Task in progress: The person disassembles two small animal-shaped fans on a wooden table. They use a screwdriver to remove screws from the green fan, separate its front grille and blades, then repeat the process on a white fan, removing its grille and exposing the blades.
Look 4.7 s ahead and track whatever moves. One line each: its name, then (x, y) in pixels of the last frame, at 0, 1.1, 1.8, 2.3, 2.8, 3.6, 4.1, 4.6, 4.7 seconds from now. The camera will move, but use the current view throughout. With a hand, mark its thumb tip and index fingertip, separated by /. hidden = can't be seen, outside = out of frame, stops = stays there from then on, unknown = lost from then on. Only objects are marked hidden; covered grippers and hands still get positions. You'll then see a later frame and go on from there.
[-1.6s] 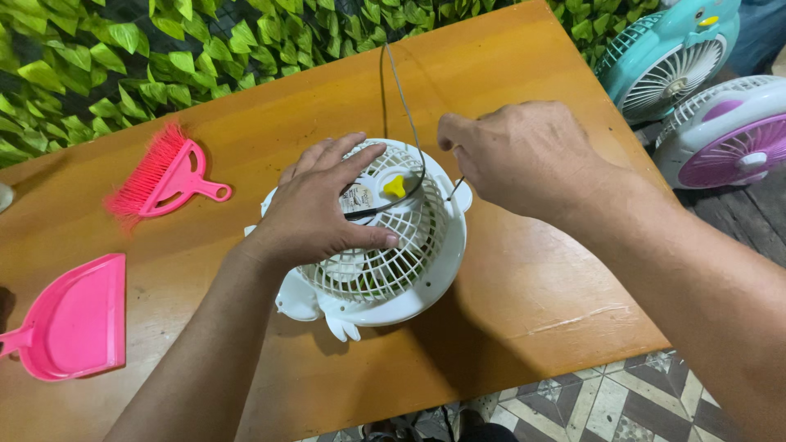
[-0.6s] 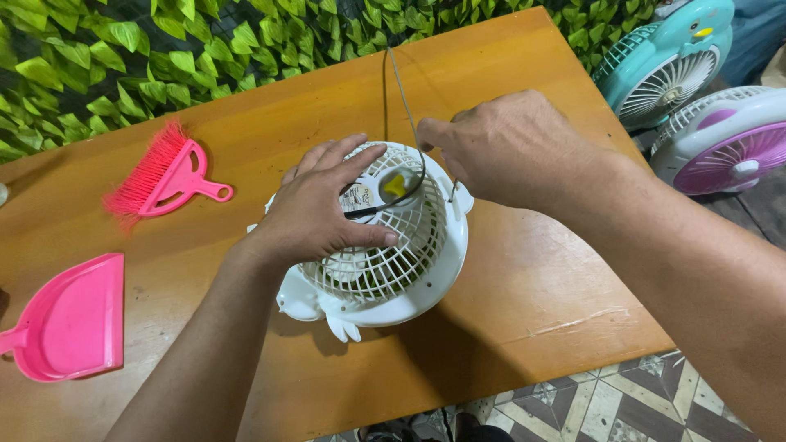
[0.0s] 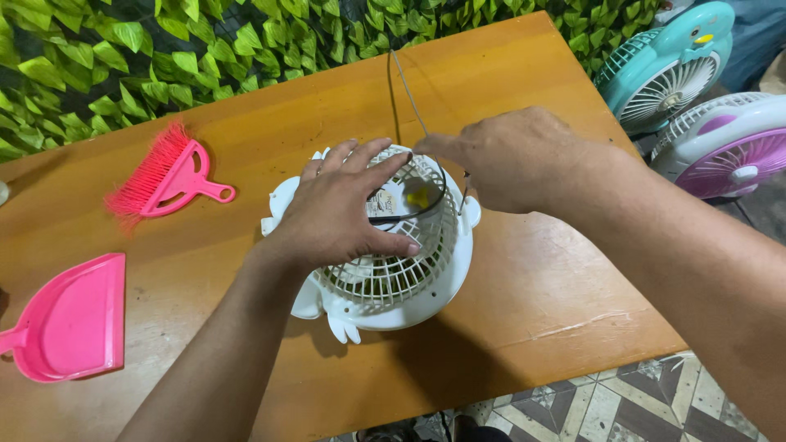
white fan body with rear grille and blades: (375, 239) (388, 228) (397, 207) (421, 174) (390, 214) (388, 220) (378, 239) (373, 274) (373, 274)
white fan front cover with green grille: (375, 270) (391, 258) (406, 238) (485, 199) (420, 184) (395, 204) (385, 192) (361, 172) (363, 171)
yellow and black screwdriver: (468, 187) (573, 237) (506, 288) (599, 159) (433, 215) (518, 205) (526, 201) (561, 200) (545, 275)
left hand: (412, 259)/(401, 155) (408, 179)/(378, 121) (355, 162)/(346, 153) (389, 195)/(396, 190) (339, 199)/(363, 193) (313, 189)/(305, 168) (293, 173)/(282, 143) (243, 153)/(245, 123) (244, 155)/(245, 123)
right hand: (468, 179)/(426, 141) (570, 203)/(556, 201) (474, 202)/(471, 200) (421, 115)/(466, 68) (304, 228)/(324, 146) (478, 212)/(512, 192) (479, 187)/(506, 170) (508, 165)/(521, 135) (512, 167)/(520, 143)

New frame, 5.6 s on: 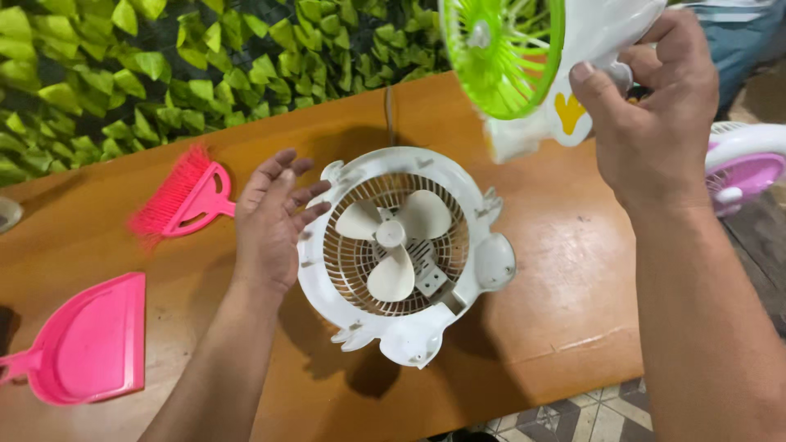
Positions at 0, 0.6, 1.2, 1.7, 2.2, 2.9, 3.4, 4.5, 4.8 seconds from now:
white fan body with rear grille and blades: (395, 249) (419, 241) (419, 239) (423, 199) (527, 135) (519, 154) (516, 161) (527, 154) (526, 152)
white fan front cover with green grille: (540, 55) (510, 102) (488, 112) stops
yellow and black screwdriver: (590, 208) (604, 169) (557, 256) (508, 348) (578, 297) (592, 303) (599, 300) (606, 305) (608, 303)
left hand: (286, 172)/(291, 152) (305, 231)/(303, 219) (331, 233)/(341, 233) (304, 203)/(326, 196) (328, 265)/(332, 254) (371, 200)/(378, 191) (381, 185)/(385, 188) (405, 207)/(401, 202) (384, 187)/(394, 188)
right hand: (575, 74)/(609, 48) (524, 173)/(519, 156) (552, 232)/(554, 229) (507, 260)/(508, 256) (592, 213)/(585, 202) (598, 225)/(598, 228) (600, 231)/(611, 228) (614, 229)/(618, 233) (616, 228)/(619, 226)

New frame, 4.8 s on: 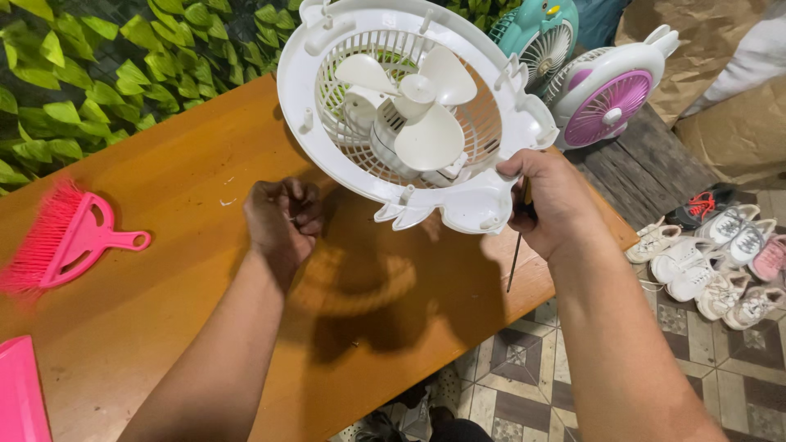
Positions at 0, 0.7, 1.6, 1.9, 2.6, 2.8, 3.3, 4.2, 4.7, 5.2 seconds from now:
white fan body with rear grille and blades: (411, 110) (412, 110) (413, 117) (369, 150) (315, 203) (299, 214) (275, 222) (228, 259) (228, 259) (251, 254)
yellow and black screwdriver: (518, 238) (520, 236) (529, 238) (488, 262) (429, 301) (418, 299) (315, 319) (21, 375) (205, 257) (345, 179)
small screws: hidden hidden hidden hidden hidden (208, 319) (114, 367) outside stops
left hand: (286, 183)/(297, 181) (348, 202)/(348, 211) (308, 204)/(314, 215) (355, 326)/(357, 305) (277, 318)/(283, 314) (189, 317)/(189, 324) outside/(14, 409) outside (87, 307)/(99, 288) (199, 292)/(177, 247)
right hand: (507, 164)/(510, 162) (508, 163)/(513, 161) (512, 167)/(520, 161) (463, 188)/(472, 187) (393, 229)/(397, 230) (376, 231)/(378, 230) (352, 249)/(411, 271) outside (192, 192)/(155, 166) (350, 157)/(347, 114)

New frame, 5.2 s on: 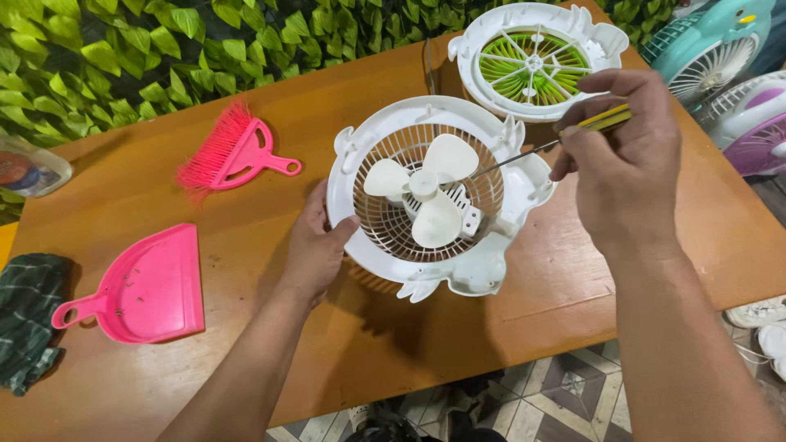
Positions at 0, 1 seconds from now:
white fan body with rear grille and blades: (432, 194) (417, 197)
left hand: (357, 220)/(343, 177) (408, 171)/(401, 198)
right hand: (574, 123)/(588, 82) (440, 181)/(453, 165)

